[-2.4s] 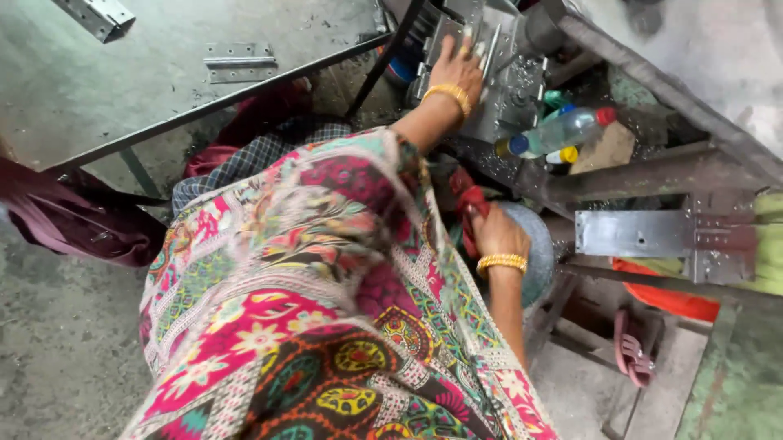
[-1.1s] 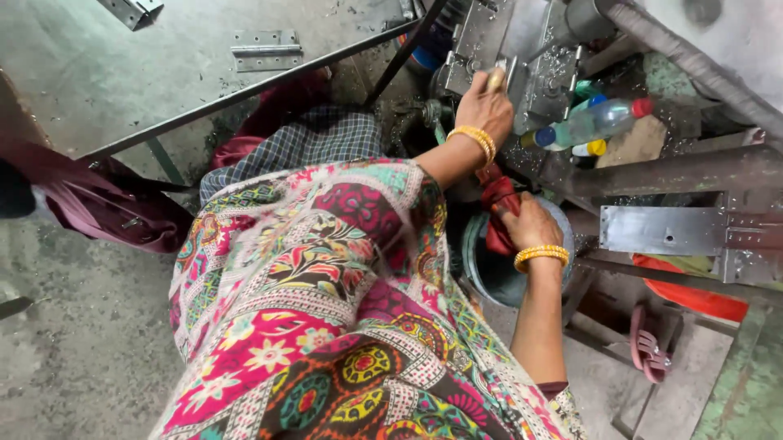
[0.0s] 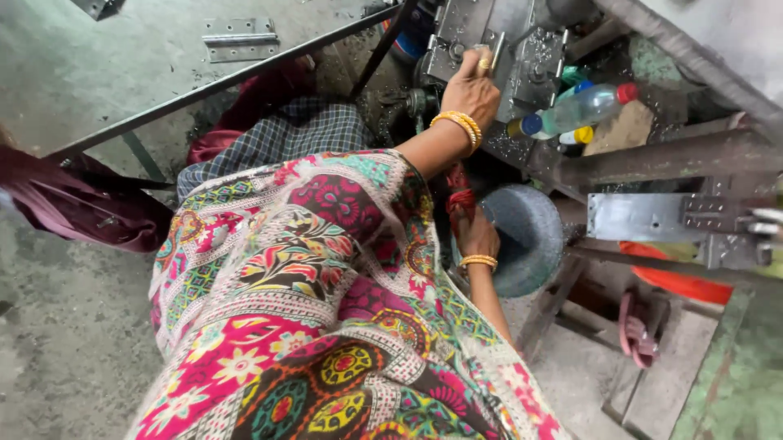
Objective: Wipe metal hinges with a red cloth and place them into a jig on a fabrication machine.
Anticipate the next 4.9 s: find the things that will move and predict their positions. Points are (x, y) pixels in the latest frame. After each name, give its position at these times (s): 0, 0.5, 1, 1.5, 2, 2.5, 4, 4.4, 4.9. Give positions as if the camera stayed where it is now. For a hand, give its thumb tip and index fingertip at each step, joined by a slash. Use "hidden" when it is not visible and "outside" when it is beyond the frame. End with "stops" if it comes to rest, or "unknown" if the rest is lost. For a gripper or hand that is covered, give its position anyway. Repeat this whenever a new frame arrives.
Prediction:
red cloth-wrapped lever handle: (460, 202) (460, 203) (468, 203) (464, 195) (524, 127) (524, 127) (471, 199) (472, 207) (471, 210)
steel butt hinge: (489, 51) (495, 42) (503, 27) (492, 12) (496, 21) stops
steel butt hinge: (240, 39) (240, 39) (240, 39) (240, 39) (268, 24) (273, 10) (246, 22) (260, 4) (286, 5)
left hand: (484, 89)/(469, 81) (492, 85)/(486, 70) (493, 77)/(485, 70) (485, 64)/(487, 50) (261, 33)/(254, 18) (264, 32)/(257, 10) (246, 42)/(228, 7) (267, 20)/outside (281, 14)/(274, 4)
right hand: (461, 209)/(472, 213) (466, 210)/(474, 211) (475, 211)/(481, 208) (480, 210)/(491, 219) (526, 215)/(528, 216) (509, 195)/(518, 185) (476, 215)/(492, 210) (475, 221)/(492, 216) (470, 223)/(484, 226)

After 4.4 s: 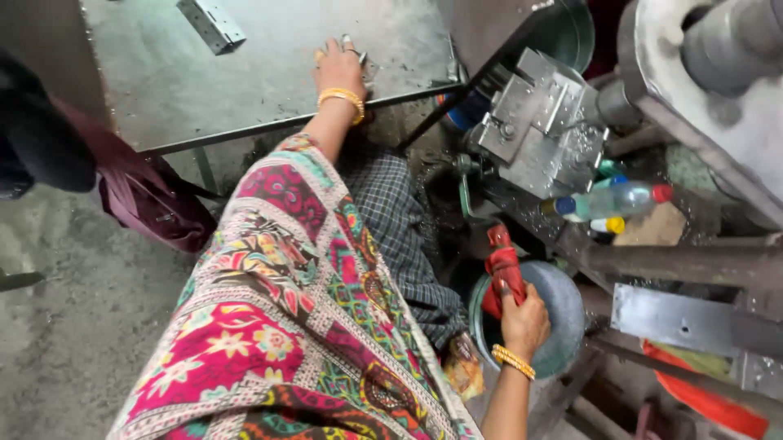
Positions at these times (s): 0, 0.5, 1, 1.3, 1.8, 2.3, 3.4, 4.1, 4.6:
red cloth-wrapped lever handle: (503, 269) (501, 272) (498, 269) (511, 271) (511, 266) (485, 275) (510, 272) (490, 274) (509, 264)
steel butt hinge: (360, 61) (381, 68) (538, 148) (538, 170) (531, 162) (527, 147) (553, 126) (566, 112) (544, 185)
left hand: (354, 72)/(344, 43) (368, 71)/(364, 61) (533, 164)/(542, 145) (532, 198)/(520, 190) (521, 188)/(510, 181) (522, 174)/(514, 161) (537, 168)/(522, 167) (543, 149)/(537, 136) (529, 205)/(549, 194)
right hand: (503, 283)/(520, 281) (498, 284)/(509, 290) (493, 282)/(507, 285) (508, 281)/(521, 282) (509, 280)/(531, 277) (476, 287)/(494, 286) (505, 278)/(516, 285) (483, 280)/(496, 279) (513, 273)/(532, 280)

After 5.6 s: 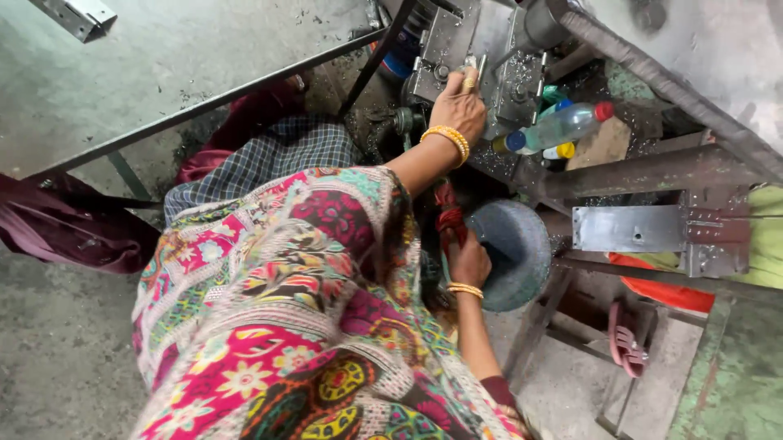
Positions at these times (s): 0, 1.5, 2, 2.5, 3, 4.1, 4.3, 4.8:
red cloth-wrapped lever handle: (450, 221) (451, 218) (486, 200) (515, 213) (495, 203) (450, 224) (467, 217) (464, 213)
steel butt hinge: (477, 71) (495, 29) hidden hidden hidden hidden hidden hidden
steel butt hinge: hidden hidden hidden hidden (273, 37) (475, 78) (475, 72) (487, 50)
steel butt hinge: hidden hidden outside outside (240, 12) stops
left hand: (476, 109)/(461, 101) (477, 76)/(464, 63) (327, 11)/outside outside (266, 57)/(260, 35) (462, 114)/(454, 105) (470, 110)/(459, 103) (482, 84)/(472, 78)
right hand: (449, 230)/(461, 230) (450, 223)/(461, 227) (537, 175)/(532, 186) (547, 216)/(549, 218) (529, 197)/(533, 200) (445, 235)/(466, 242) (461, 230)/(474, 231) (461, 227)/(478, 226)

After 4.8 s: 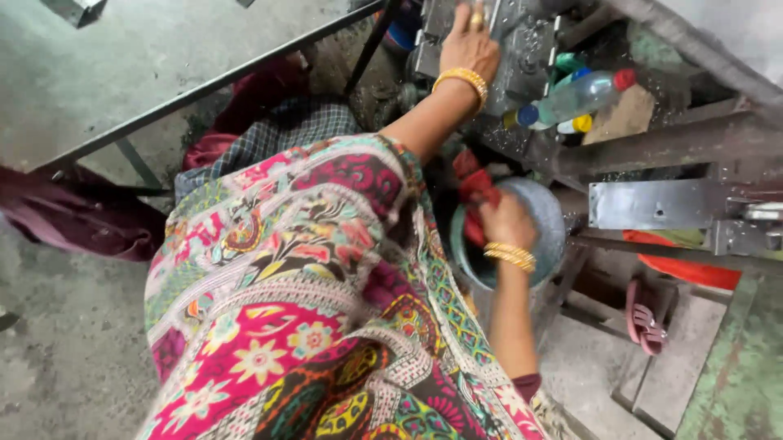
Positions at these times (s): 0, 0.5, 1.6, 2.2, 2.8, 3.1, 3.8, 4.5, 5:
red cloth-wrapped lever handle: (476, 189) (468, 196) (478, 190) (467, 198) (454, 194) (465, 192) (434, 212) (424, 200) (497, 253)
steel butt hinge: (492, 17) (491, 7) (471, 70) (478, 56) (482, 21) (491, 8) (492, 17) stops
steel butt hinge: outside outside outside outside outside outside outside outside (470, 145)
left hand: (488, 54)/(478, 49) (491, 34)/(488, 22) (460, 117)/(454, 105) (475, 86)/(462, 81) (477, 56)/(465, 55) (482, 59)/(476, 49) outside (279, 4)/outside (464, 132)/(444, 98)
right hand: (474, 204)/(491, 203) (463, 208)/(479, 208) (478, 197)/(501, 197) (471, 201)/(485, 208) (461, 201)/(478, 208) (467, 199)/(476, 208) (465, 216)/(474, 225) (458, 199)/(493, 188) (455, 161)/(457, 157)

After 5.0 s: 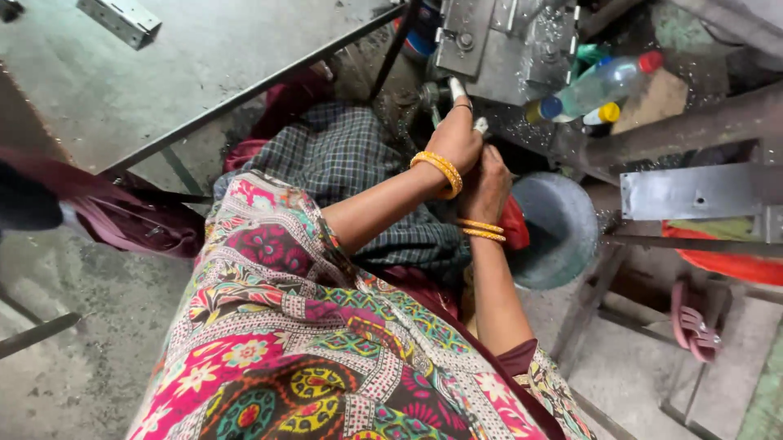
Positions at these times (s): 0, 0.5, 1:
red cloth-wrapped lever handle: (513, 225) (513, 225) (490, 199)
steel butt hinge: (478, 127) (495, 118) (487, 62)
left hand: (482, 124)/(461, 91) (486, 104)/(483, 91) (492, 106)/(483, 91)
right hand: (472, 152)/(475, 148) (511, 142)/(507, 140) (495, 213)/(508, 209)

